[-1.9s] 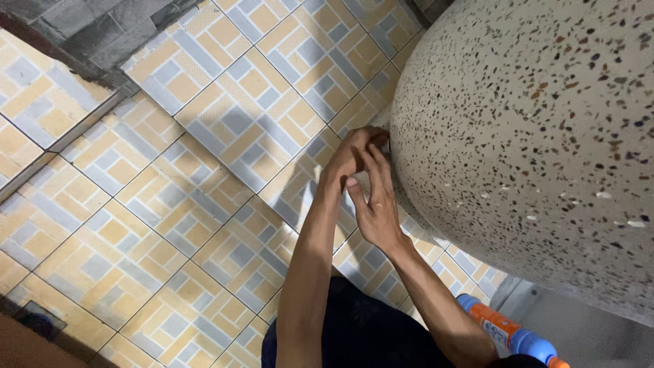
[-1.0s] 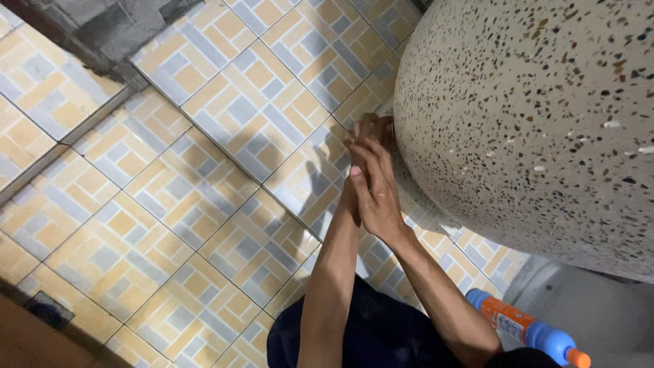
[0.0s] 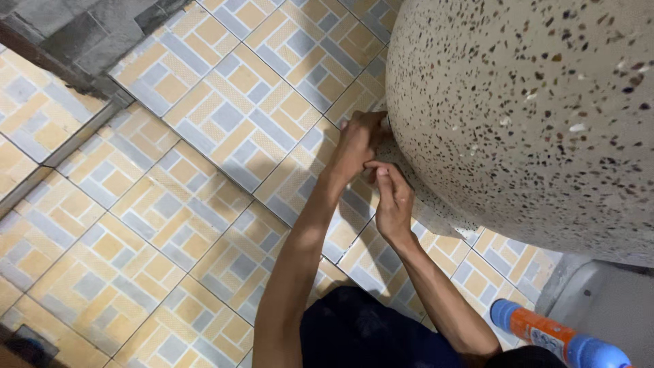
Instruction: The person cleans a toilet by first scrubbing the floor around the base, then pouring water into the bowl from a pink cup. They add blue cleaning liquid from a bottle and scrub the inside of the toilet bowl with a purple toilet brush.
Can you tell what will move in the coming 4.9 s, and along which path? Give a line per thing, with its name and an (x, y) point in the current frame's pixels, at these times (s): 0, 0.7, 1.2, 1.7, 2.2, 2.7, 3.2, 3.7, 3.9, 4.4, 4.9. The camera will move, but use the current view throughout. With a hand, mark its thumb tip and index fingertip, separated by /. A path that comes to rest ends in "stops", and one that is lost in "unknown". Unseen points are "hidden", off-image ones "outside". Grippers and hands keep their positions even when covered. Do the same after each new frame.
left hand: (379, 136)/(384, 118) (377, 122)/(387, 136) (381, 119)/(398, 118) (379, 107)/(388, 108) (383, 108)/(391, 126) (378, 108)/(387, 119) (380, 108)/(386, 113) (378, 103)/(384, 105) (381, 101)/(387, 104) (374, 103)/(382, 99) (382, 97)/(383, 107)
right hand: (383, 169)/(368, 167) (376, 175)/(367, 182) (365, 167)/(360, 161) (384, 160)/(370, 166) (391, 153)/(377, 169) (396, 153)/(377, 173) (401, 149)/(378, 173) (404, 148)/(381, 168) (404, 148)/(380, 165) (402, 149)/(378, 165) (398, 149)/(374, 151)

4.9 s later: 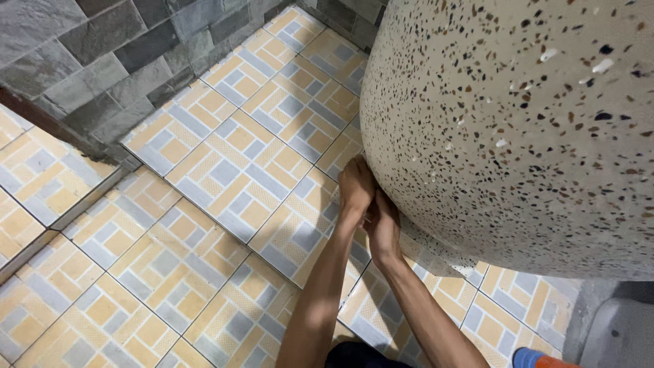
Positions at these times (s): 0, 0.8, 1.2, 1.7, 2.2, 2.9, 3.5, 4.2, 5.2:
small white drain cap: hidden hidden hidden hidden hidden hidden (309, 176) (303, 199) hidden
left hand: (362, 154)/(366, 163) (358, 149)/(364, 170) (360, 159)/(368, 160) (356, 150)/(365, 169) (353, 148)/(361, 173) (350, 170)/(359, 167) (302, 179)/(302, 181) (311, 202)/(296, 196) (318, 270)/(287, 258)
right hand: (385, 197)/(363, 202) (381, 189)/(366, 205) (386, 187)/(366, 190) (384, 187)/(368, 200) (382, 193)/(363, 205) (383, 191)/(363, 192) (349, 192)/(333, 187) (339, 213)/(329, 207) (316, 217)/(320, 183)

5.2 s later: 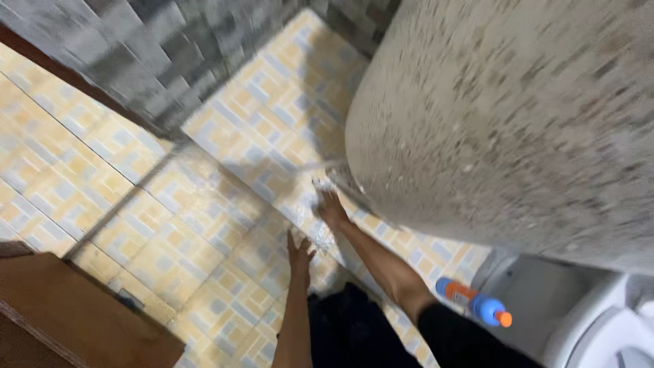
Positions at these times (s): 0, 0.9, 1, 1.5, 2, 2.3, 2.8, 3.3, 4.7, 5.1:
left hand: (309, 241)/(290, 231) (283, 293)/(269, 285) (274, 311)/(259, 305) (303, 345)/(281, 332) (365, 274)/(341, 251) (376, 293)/(354, 263) outside/(405, 332) outside outside outside
right hand: (313, 207)/(318, 185) (414, 214)/(416, 210) (427, 211)/(420, 206) (437, 215)/(429, 201) (379, 244)/(400, 244) (391, 281)/(380, 270) outside/(430, 359) outside outside outside

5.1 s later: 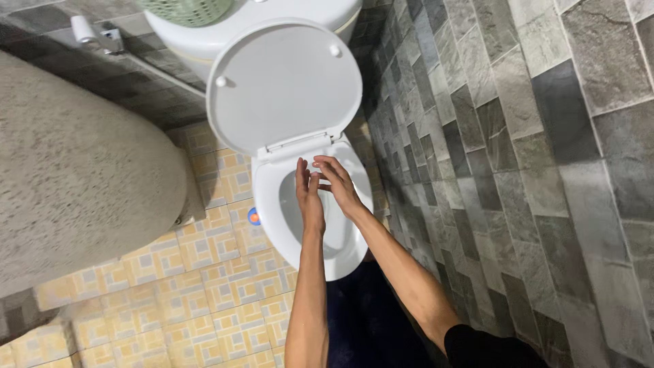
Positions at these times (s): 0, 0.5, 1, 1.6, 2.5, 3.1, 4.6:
purple toilet brush: hidden hidden hidden hidden (371, 150) (356, 195) (263, 228)
left hand: (315, 174)/(300, 159) (364, 153)/(349, 141) (381, 152)/(368, 141) (383, 145)/(367, 140) (390, 161)/(377, 149) (348, 205)/(351, 207) (271, 242)/(282, 237)
right hand: (323, 164)/(314, 161) (367, 146)/(361, 143) (374, 146)/(370, 143) (379, 188)/(371, 186) (384, 180)/(379, 172) (370, 232)/(363, 234) (286, 261)/(283, 254)

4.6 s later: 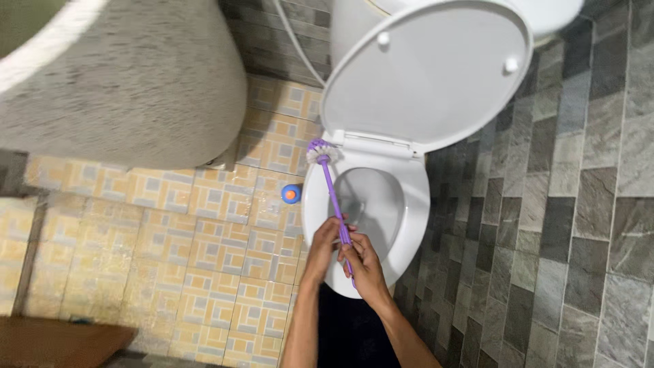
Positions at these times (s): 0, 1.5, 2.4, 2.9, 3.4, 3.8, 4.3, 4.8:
purple toilet brush: (333, 199) (210, 246) (213, 257) (212, 257) (231, 256) (269, 255) (343, 249) (383, 232)
pink water dipper cup: hidden (15, 81) outside (17, 50) outside (248, 46) (408, 219) (443, 230)
left hand: (334, 219)/(344, 218) (232, 258)/(238, 250) (229, 264)/(238, 258) (230, 265)/(239, 258) (249, 265)/(257, 259) (287, 266)/(291, 259) (362, 256)/(364, 252) (393, 241)/(394, 246)
right hand: (346, 246)/(343, 237) outside (11, 71)/(16, 54) (24, 34)/(41, 29) outside (335, 65)/(354, 37) (438, 252)/(452, 244) (459, 262)/(471, 259)

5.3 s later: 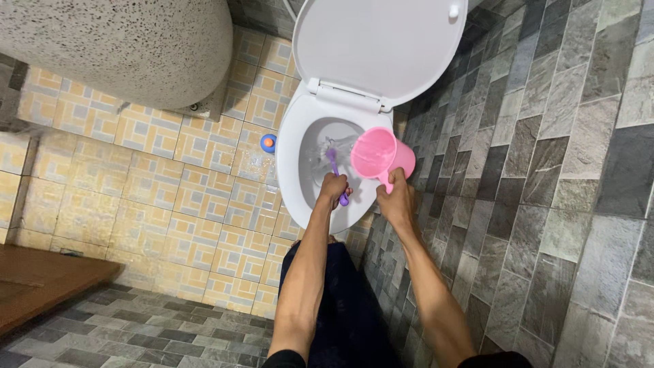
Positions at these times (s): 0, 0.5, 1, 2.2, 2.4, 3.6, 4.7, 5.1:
purple toilet brush: (335, 170) (340, 161) (341, 149) (336, 167) (339, 166) (337, 141) (247, 113) (249, 139)
pink water dipper cup: (382, 156) (398, 121) (398, 117) (424, 156) (433, 129) outside stops
left hand: (343, 177)/(345, 182) (347, 171)/(347, 174) (348, 161)/(349, 164) (344, 179)/(345, 181) (348, 177)/(348, 177) (353, 158)/(353, 152) (270, 147)/(270, 135) (252, 160)/(252, 149)
right hand: (383, 184)/(391, 180) (388, 152)/(397, 147) (385, 153)/(391, 147) (416, 178)/(426, 172) (421, 163)/(431, 155) outside (268, 149)/(272, 144) (264, 168)/(260, 164)

